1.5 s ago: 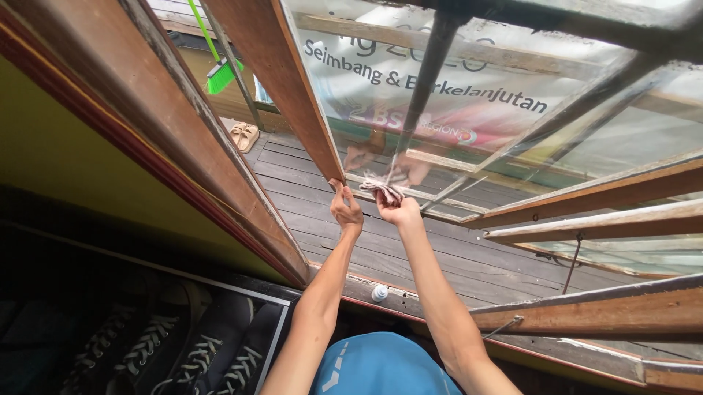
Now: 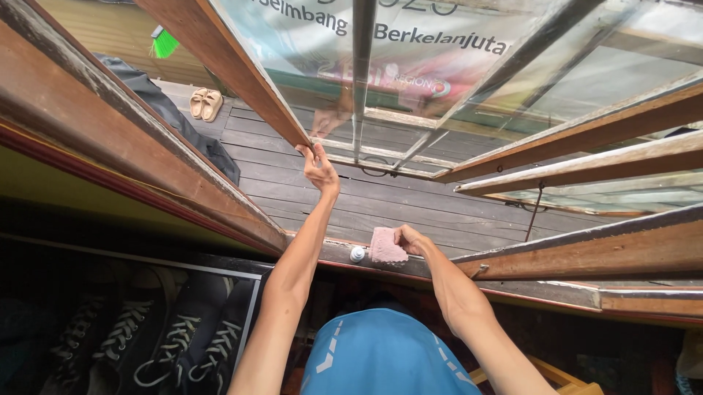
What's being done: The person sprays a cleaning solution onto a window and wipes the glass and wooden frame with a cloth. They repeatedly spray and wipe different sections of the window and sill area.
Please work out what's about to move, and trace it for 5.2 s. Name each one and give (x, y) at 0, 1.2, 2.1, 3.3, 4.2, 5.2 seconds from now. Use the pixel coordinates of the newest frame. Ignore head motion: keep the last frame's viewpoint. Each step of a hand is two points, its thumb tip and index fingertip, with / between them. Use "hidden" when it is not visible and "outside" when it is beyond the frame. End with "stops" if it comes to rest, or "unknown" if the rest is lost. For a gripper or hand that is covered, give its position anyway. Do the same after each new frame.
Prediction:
wood-framed glass window sash: (412, 77) (403, 77) (404, 82) (371, 88) (388, 75) (385, 68)
silver metal window stay hook: (476, 273) (476, 273) (476, 273) (448, 255) (463, 222) (480, 225)
left hand: (318, 143)/(301, 143) (324, 140)/(304, 143) (322, 142)/(301, 145) (326, 140)/(320, 151) (330, 133)/(335, 140) (338, 130)/(337, 153)
right hand: (396, 238)/(390, 235) (389, 247)/(388, 246) (405, 262)/(405, 270) (431, 232)/(442, 238) (446, 182)/(450, 174) (473, 166)/(479, 167)

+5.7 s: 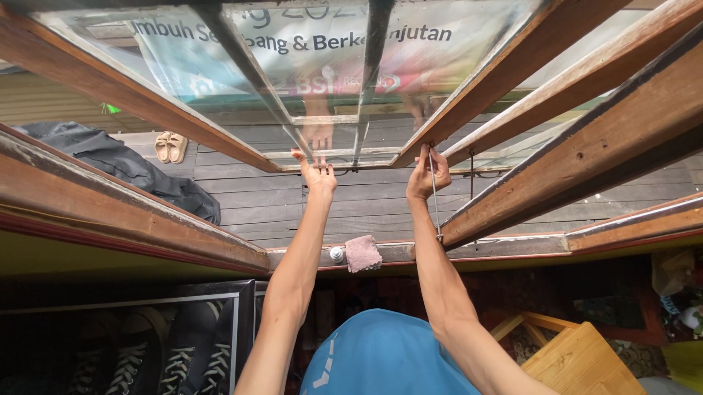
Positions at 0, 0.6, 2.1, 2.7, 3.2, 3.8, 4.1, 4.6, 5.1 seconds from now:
pink cloth: (362, 253) (362, 253) (354, 256) (317, 221) (293, 229) (274, 225) (272, 233) (259, 236) (242, 250)
wood-framed glass window sash: (319, 77) (317, 75) (307, 89) stops
silver metal window stay hook: (435, 195) (434, 194) (414, 201) stops
left hand: (292, 148)/(301, 167) (290, 149)/(300, 166) (280, 177)/(273, 177) (271, 207)/(266, 197) (299, 214)/(288, 211) (282, 219)/(273, 225) (275, 228)/(271, 236) (263, 226)/(260, 229) (246, 237)/(246, 232)
right hand: (424, 145)/(430, 148) (427, 143)/(430, 145) (359, 254)/(361, 238) (334, 214)/(332, 202) (311, 216)/(311, 206) (330, 263)/(325, 226) (325, 275)/(319, 251) (325, 272)/(319, 254) (321, 278)/(318, 259)

